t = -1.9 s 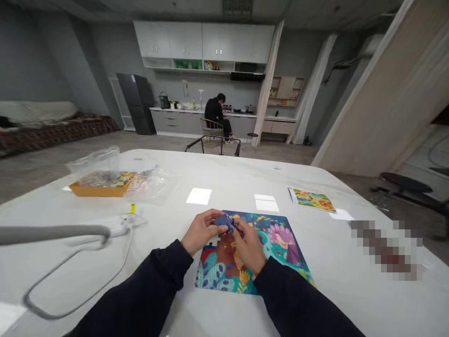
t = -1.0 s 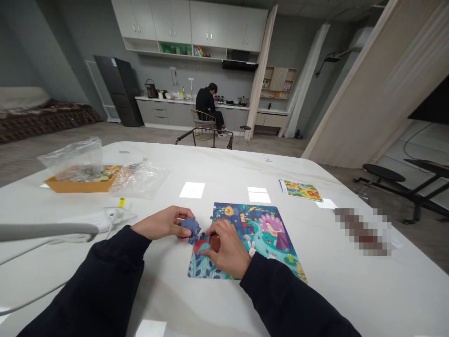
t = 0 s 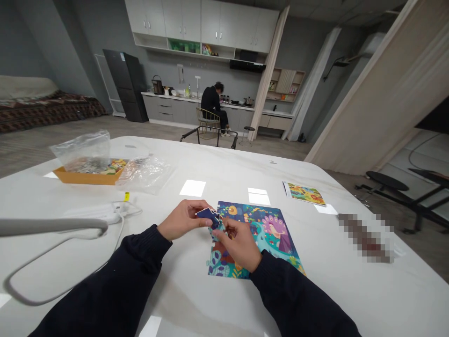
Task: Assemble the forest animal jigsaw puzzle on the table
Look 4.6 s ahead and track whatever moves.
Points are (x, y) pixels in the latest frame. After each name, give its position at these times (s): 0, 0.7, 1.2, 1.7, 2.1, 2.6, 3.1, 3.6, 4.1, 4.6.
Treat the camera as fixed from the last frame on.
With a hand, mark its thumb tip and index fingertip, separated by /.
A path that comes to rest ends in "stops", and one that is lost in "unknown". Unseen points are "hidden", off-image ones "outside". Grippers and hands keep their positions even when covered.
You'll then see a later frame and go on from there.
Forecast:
stack of dark blue puzzle pieces: (209, 218) (231, 214) (234, 216) (224, 208) (230, 217) (230, 218) (231, 219) (232, 220) (234, 223) (266, 212)
left hand: (215, 224)/(214, 217) (236, 213)/(233, 209) (240, 219)/(237, 212) (231, 211)/(227, 202) (237, 220)/(233, 215) (238, 221)/(233, 217) (239, 223)/(235, 218) (240, 224)/(236, 217) (240, 227)/(237, 221) (273, 216)/(273, 210)
right hand: (214, 230)/(222, 239) (241, 221)/(246, 227) (243, 214)/(241, 219) (264, 205)/(260, 199) (277, 217)/(275, 206) (274, 214)/(277, 204) (274, 212)/(277, 207) (278, 209)/(279, 205) stops

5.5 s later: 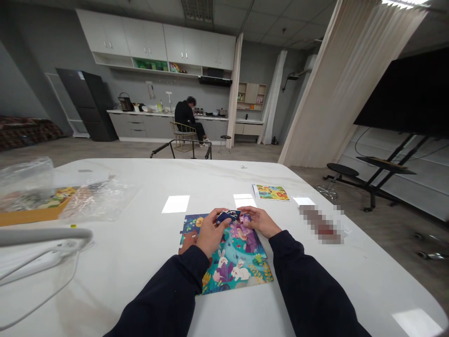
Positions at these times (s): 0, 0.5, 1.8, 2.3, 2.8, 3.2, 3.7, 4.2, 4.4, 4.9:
stack of dark blue puzzle pieces: (225, 217) (232, 222) (221, 220) (198, 219) (199, 220) (200, 221) (202, 222) (209, 231) (214, 233) (215, 235)
left hand: (231, 219)/(229, 212) (239, 226)/(235, 220) (226, 221)/(221, 214) (203, 220)/(202, 212) (204, 221)/(204, 214) (205, 222)/(205, 215) (208, 224)/(207, 219) (216, 232)/(213, 227) (220, 232)/(218, 230) (223, 234)/(219, 232)
right hand: (243, 226)/(239, 211) (243, 221)/(243, 208) (231, 216)/(228, 210) (232, 214)/(225, 203) (223, 221)/(224, 216) (223, 220)/(222, 207) (223, 218)/(222, 216) (223, 217)/(222, 216) (224, 215)/(222, 215) (226, 213)/(221, 211)

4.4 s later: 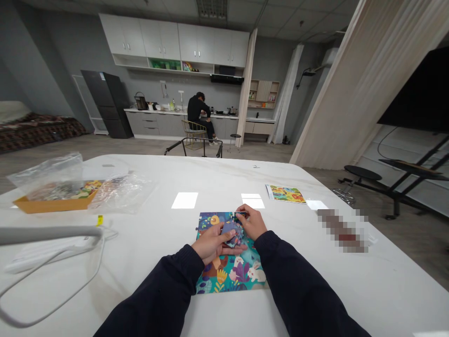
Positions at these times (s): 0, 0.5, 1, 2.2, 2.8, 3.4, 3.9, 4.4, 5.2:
stack of dark blue puzzle pieces: (231, 232) (232, 234) (219, 217) (205, 217) (196, 210) (199, 214) (189, 207) (196, 212) (173, 207)
left hand: (238, 232)/(234, 229) (240, 234)/(235, 231) (223, 212)/(218, 210) (211, 216)/(212, 211) (202, 208)/(200, 204) (205, 212)/(204, 206) (196, 205)/(193, 202) (201, 210)/(199, 206) (174, 207)/(168, 205)
right hand: (239, 215)/(237, 215) (241, 212)/(236, 210) (229, 204)/(224, 202) (226, 212)/(230, 212) (216, 212)/(213, 200) (217, 218)/(218, 211) (209, 224)/(208, 208) (212, 216)/(212, 212) (235, 250)/(228, 224)

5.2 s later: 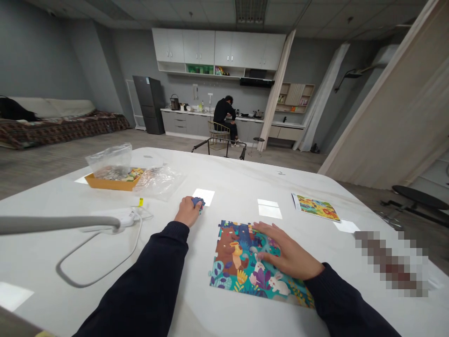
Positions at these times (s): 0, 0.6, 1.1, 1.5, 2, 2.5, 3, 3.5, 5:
forest animal jigsaw puzzle: (255, 259) (254, 244) (258, 231) stops
stack of teal multicolored puzzle pieces: hidden hidden hidden hidden (228, 233) (238, 244) (239, 238) (253, 251) (263, 245)
left hand: (199, 202)/(194, 198) (196, 198)/(185, 189) (217, 225)/(219, 215) (227, 261)/(225, 251) (225, 235)/(230, 235) (237, 251)/(244, 242) (234, 242)/(245, 236) (251, 259)/(258, 247) (261, 248)/(267, 243)
right hand: (259, 254)/(252, 227) (251, 256)/(247, 225) (243, 258)/(238, 231) (236, 258)/(230, 245) (238, 266)/(234, 246) (240, 255)/(238, 249) (253, 274)/(248, 242) (257, 258)/(251, 252) (284, 276)/(277, 246)

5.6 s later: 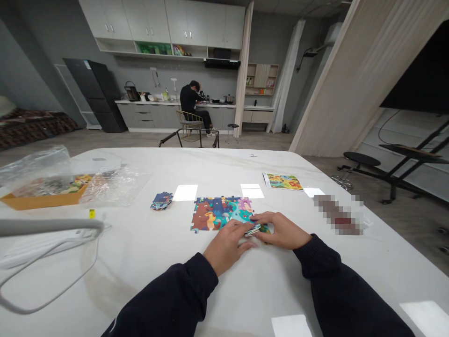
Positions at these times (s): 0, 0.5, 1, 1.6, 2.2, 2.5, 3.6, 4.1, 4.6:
stack of teal multicolored puzzle pieces: (253, 230) (246, 226) (245, 225) (244, 223) (245, 224) (245, 223) (245, 225) (248, 228) (242, 217)
left hand: (253, 240)/(257, 226) (246, 231)/(251, 225) (245, 229)/(249, 225) (244, 228)/(248, 224) (244, 228)/(247, 224) (244, 228)/(248, 224) (244, 228)/(248, 225) (246, 231)/(252, 226) (241, 223)/(245, 215)
right hand: (255, 235)/(249, 225) (267, 246)/(257, 222) (265, 225)/(260, 225) (265, 227)/(267, 229) (261, 217)/(269, 219) (258, 229)/(264, 213) (257, 226)/(252, 219) (257, 229)/(251, 219) (255, 222)/(254, 219)

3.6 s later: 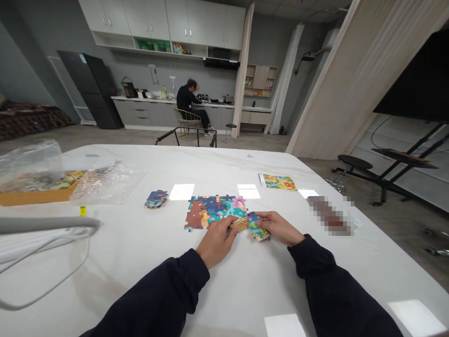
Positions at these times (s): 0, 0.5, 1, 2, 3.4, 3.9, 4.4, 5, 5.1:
stack of teal multicolored puzzle pieces: (239, 224) (242, 227) (236, 216) (230, 217) (233, 222) (235, 224) (230, 222) (183, 196) (162, 190)
left hand: (238, 227)/(242, 224) (240, 230)/(245, 226) (235, 222)/(239, 214) (231, 213)/(226, 206) (232, 230)/(238, 215) (230, 233)/(240, 216) (229, 230)/(240, 212) (187, 203)/(188, 185) (168, 196)/(167, 178)
right hand: (251, 225)/(246, 218) (251, 228)/(245, 218) (248, 221)/(248, 218) (240, 222)/(239, 214) (229, 224)/(226, 217) (228, 227)/(226, 213) (237, 217)/(231, 217) (258, 202)/(256, 202) (257, 203)/(256, 203)

